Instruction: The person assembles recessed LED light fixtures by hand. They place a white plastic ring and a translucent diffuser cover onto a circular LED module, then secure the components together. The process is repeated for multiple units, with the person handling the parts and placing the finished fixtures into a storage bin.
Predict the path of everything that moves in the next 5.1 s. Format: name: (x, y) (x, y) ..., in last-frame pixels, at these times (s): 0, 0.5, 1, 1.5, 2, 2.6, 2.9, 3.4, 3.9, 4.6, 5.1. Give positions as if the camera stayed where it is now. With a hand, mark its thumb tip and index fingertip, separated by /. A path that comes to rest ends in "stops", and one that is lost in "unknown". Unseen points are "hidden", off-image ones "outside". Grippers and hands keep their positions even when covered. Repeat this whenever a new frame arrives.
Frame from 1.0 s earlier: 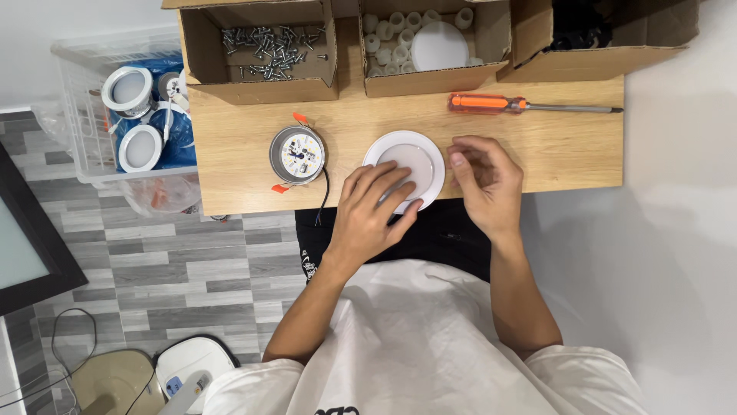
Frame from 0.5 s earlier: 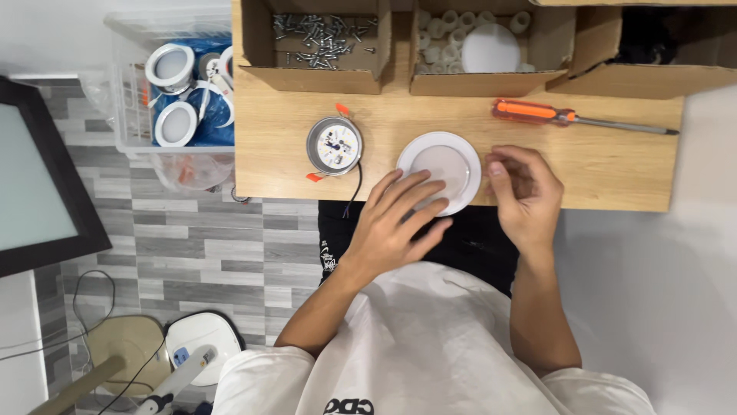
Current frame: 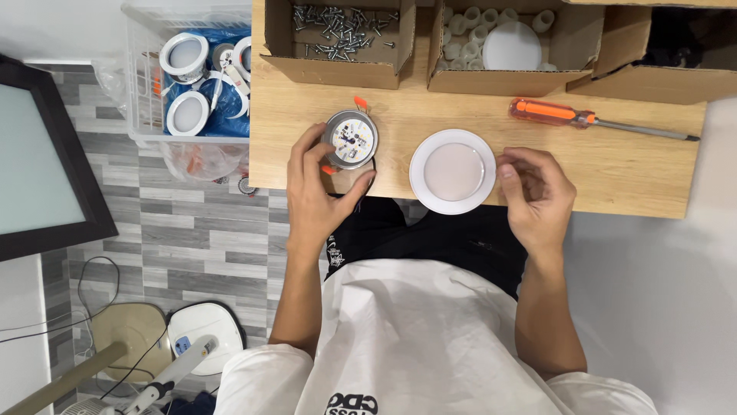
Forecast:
gray LED module with orange clips: (350, 139) (390, 178) (446, 226) (453, 215) (460, 178) (457, 174) stops
left hand: (373, 175)/(335, 157) (393, 217)/(366, 198) (432, 256)/(425, 215) (438, 234)/(428, 193) (449, 189)/(441, 162) (447, 180)/(448, 158) (446, 179)/(447, 160) (444, 180)/(444, 161) stops
right hand: (507, 170)/(508, 156) (481, 200)/(506, 168) (470, 245)/(502, 211) (478, 236)/(507, 206) (489, 191)/(494, 172) (465, 198)/(479, 165) (463, 199)/(476, 165) (460, 199)/(472, 165) stops

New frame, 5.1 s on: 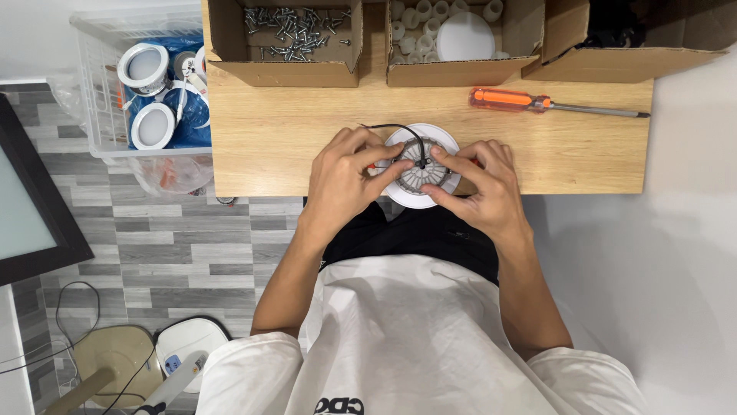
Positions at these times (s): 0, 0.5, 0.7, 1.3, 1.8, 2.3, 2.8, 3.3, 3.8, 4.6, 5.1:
gray LED module with orange clips: (420, 165) (426, 170) (430, 171) (431, 169) (428, 207) (427, 214) (433, 218) (430, 206) (438, 208) (437, 194) (344, 187)
white plastic ring with diffuser: (420, 166) (420, 166) (420, 166) (433, 168) (457, 208) (455, 214) (459, 221) (457, 210) (465, 213) (456, 197) (328, 191)
left hand: (410, 170)/(404, 155) (437, 205)/(453, 153) (436, 203)/(452, 143) (438, 195)/(448, 145) (453, 246)/(460, 185) (451, 250)/(455, 182) (448, 248)/(455, 187) (438, 232)/(441, 172) (446, 239)/(446, 179) (455, 262)/(437, 200) (298, 197)/(320, 173)
right hand: (428, 191)/(435, 157) (426, 191)/(438, 164) (425, 190)/(439, 165) (428, 188)/(442, 160) (426, 271)/(470, 155) (424, 280)/(463, 152) (441, 288)/(467, 154) (448, 263)/(473, 150) (465, 255)/(475, 155) (491, 216)/(463, 139) (403, 221)/(396, 153)

